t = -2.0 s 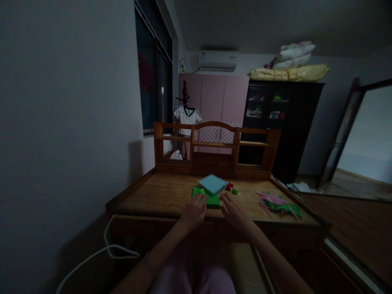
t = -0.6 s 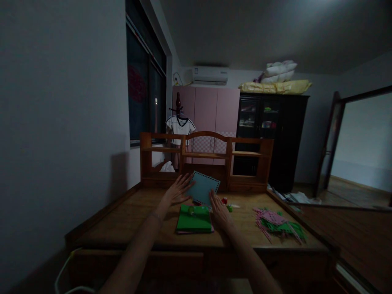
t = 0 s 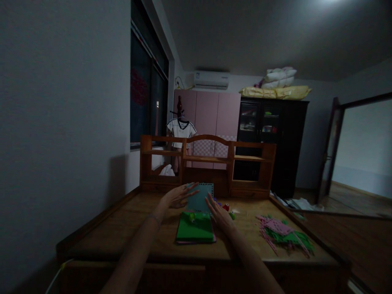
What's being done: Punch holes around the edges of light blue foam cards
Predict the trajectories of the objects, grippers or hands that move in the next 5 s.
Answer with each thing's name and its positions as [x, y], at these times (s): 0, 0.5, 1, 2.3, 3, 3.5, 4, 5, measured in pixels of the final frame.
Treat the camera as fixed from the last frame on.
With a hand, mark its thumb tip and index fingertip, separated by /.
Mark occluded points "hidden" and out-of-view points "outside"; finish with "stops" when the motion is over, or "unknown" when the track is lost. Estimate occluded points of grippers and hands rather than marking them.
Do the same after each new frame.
light blue perforated card: [200, 198] [192, 194] [178, 174] [195, 196] [192, 222] [191, 218] [194, 206] [192, 213]
small green frog-shaped punch: [192, 217] [192, 217] [192, 215] hidden [215, 210] stops
left hand: [187, 201]/[198, 192] [180, 198]/[192, 198] [180, 185]/[176, 177] [190, 210]/[196, 199] [179, 226]/[188, 217] [178, 229]/[189, 221] [183, 223]/[192, 214] [189, 227]/[189, 228]
right hand: [215, 213]/[207, 200] [205, 208]/[198, 195] [192, 217]/[193, 198] unknown

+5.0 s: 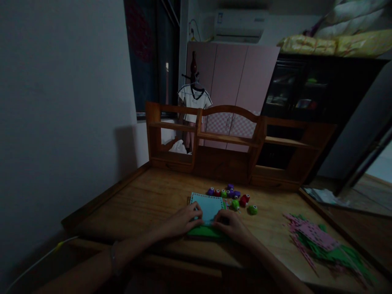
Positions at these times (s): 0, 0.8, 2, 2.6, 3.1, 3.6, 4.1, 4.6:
left hand: [203, 223]/[202, 222] [204, 226]/[201, 226] [196, 227]/[193, 215] [193, 228]/[192, 216] unknown
right hand: [214, 223]/[216, 224] [213, 224]/[216, 224] [213, 226]/[216, 223] [216, 237]/[209, 232] [232, 237]/[222, 229] stops

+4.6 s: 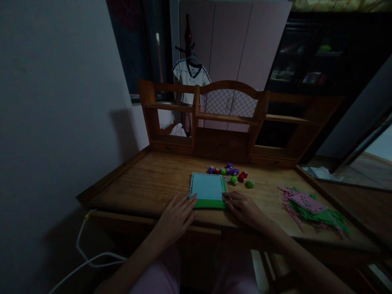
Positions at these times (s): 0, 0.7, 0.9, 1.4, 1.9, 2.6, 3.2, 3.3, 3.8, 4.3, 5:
left hand: [195, 215]/[201, 200] [193, 213]/[198, 199] [190, 212]/[195, 199] [185, 212]/[191, 201] [186, 192]/[190, 186] [200, 194]/[200, 190] [198, 198]/[199, 189] stops
right hand: [230, 204]/[222, 200] [205, 208]/[196, 199] [216, 207]/[206, 200] [232, 207]/[222, 200] [207, 202]/[205, 191] [215, 201]/[214, 197] [199, 201]/[199, 200] [199, 201]/[199, 200] [205, 204]/[204, 199] [202, 201]/[201, 199] [201, 202]/[200, 200]

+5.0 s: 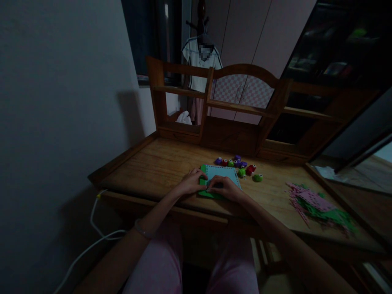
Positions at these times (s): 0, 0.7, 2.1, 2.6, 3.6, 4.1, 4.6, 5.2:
light blue perforated strip: hidden hidden hidden hidden [234, 204] [242, 200] [246, 204] [272, 202]
left hand: [206, 187]/[207, 179] [206, 188]/[207, 179] [208, 188]/[206, 179] [210, 189]/[207, 179] [208, 196]/[226, 191] [211, 196]/[227, 193] [212, 196]/[228, 193] [212, 194]/[225, 188]
right hand: [210, 191]/[209, 190] [211, 191]/[211, 186] [215, 192]/[213, 188] [228, 200]/[225, 196] [243, 203]/[238, 196] [241, 190]/[233, 189] [238, 195]/[236, 194] [278, 199]/[275, 199]

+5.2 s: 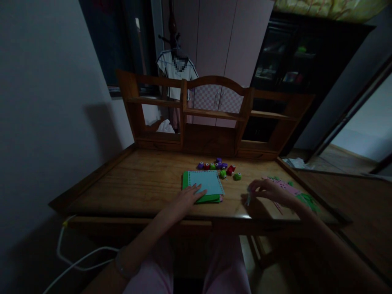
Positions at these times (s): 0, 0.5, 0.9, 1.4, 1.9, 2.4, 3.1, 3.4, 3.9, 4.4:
light blue perforated card: [205, 183] [206, 182] [202, 184] [195, 181] [204, 165] [198, 182] stops
left hand: [195, 199]/[207, 191] [205, 193]/[206, 194] [185, 188]/[193, 188] [181, 185]/[188, 178] [183, 183]/[181, 167] [197, 201]/[195, 192] [198, 194]/[196, 194] [198, 193]/[196, 194] [196, 196]/[203, 195] [191, 197]/[200, 198]
right hand: [253, 193]/[252, 194] [282, 188]/[281, 180] [222, 194]/[216, 184] [211, 188]/[208, 189] [216, 181]/[209, 178] [207, 195]/[205, 196] stops

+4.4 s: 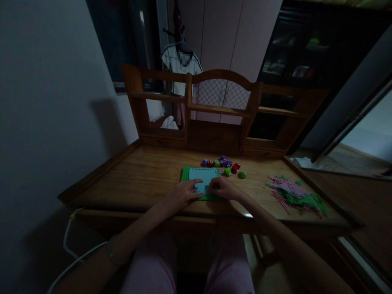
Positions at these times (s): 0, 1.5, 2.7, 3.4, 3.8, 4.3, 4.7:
left hand: [195, 194]/[205, 196] [193, 199]/[203, 193] [180, 206]/[191, 196] [191, 189]/[188, 189] [191, 196]/[192, 184] [189, 190]/[191, 183] [189, 194]/[192, 183]
right hand: [210, 192]/[212, 192] [228, 199]/[219, 191] [212, 204]/[201, 194] [230, 202]/[221, 196] [215, 188]/[210, 185] [193, 200]/[192, 193] [189, 199]/[189, 197]

